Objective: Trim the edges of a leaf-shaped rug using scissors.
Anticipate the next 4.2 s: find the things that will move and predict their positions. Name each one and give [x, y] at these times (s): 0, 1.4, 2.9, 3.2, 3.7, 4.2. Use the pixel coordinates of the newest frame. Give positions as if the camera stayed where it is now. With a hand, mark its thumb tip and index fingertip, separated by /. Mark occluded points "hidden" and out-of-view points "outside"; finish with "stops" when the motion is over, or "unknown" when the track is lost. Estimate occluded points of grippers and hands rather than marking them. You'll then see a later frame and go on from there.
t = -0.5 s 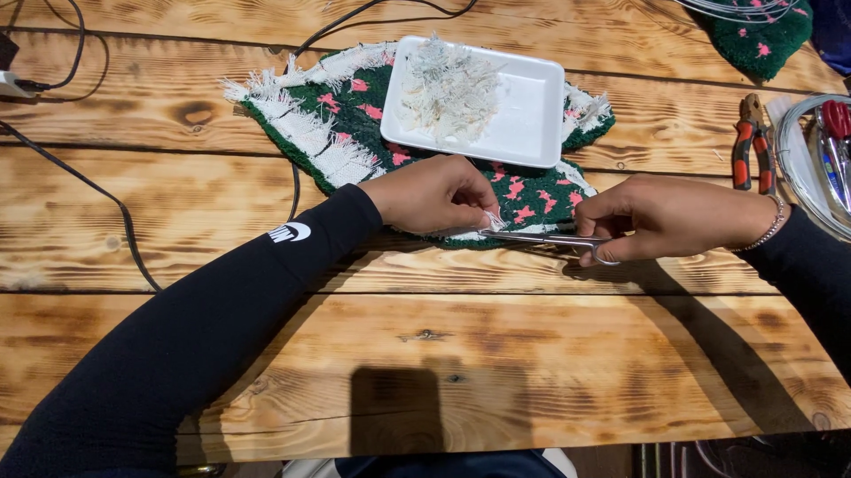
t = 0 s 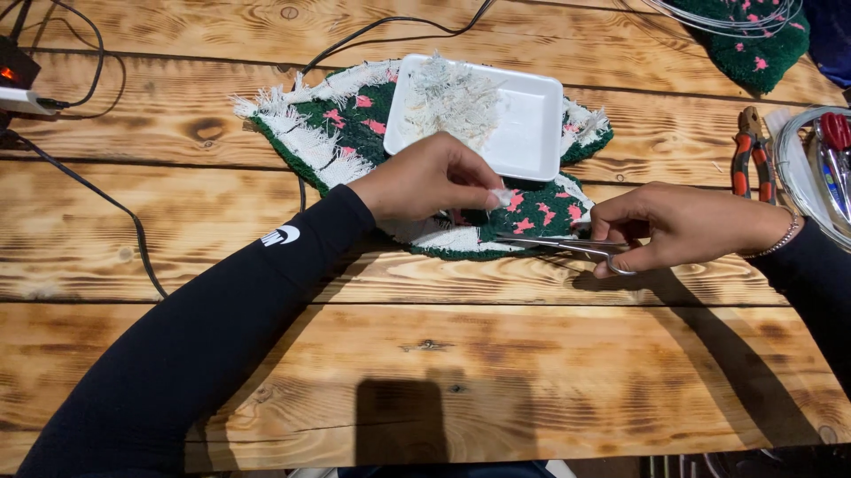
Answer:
metal scissors: [564, 244] [598, 202] [558, 193] [568, 198] [565, 232] [556, 259]
left hand: [496, 204]/[501, 196] [507, 231]/[498, 230] [473, 116]/[468, 112] [483, 171]/[479, 166] [472, 232]/[464, 228] [467, 221]/[476, 199]
right hand: [600, 275]/[604, 259] [618, 238]/[630, 228] [573, 235]/[576, 226] [587, 247]/[591, 235] [602, 268]/[597, 253] [580, 299]/[601, 276]

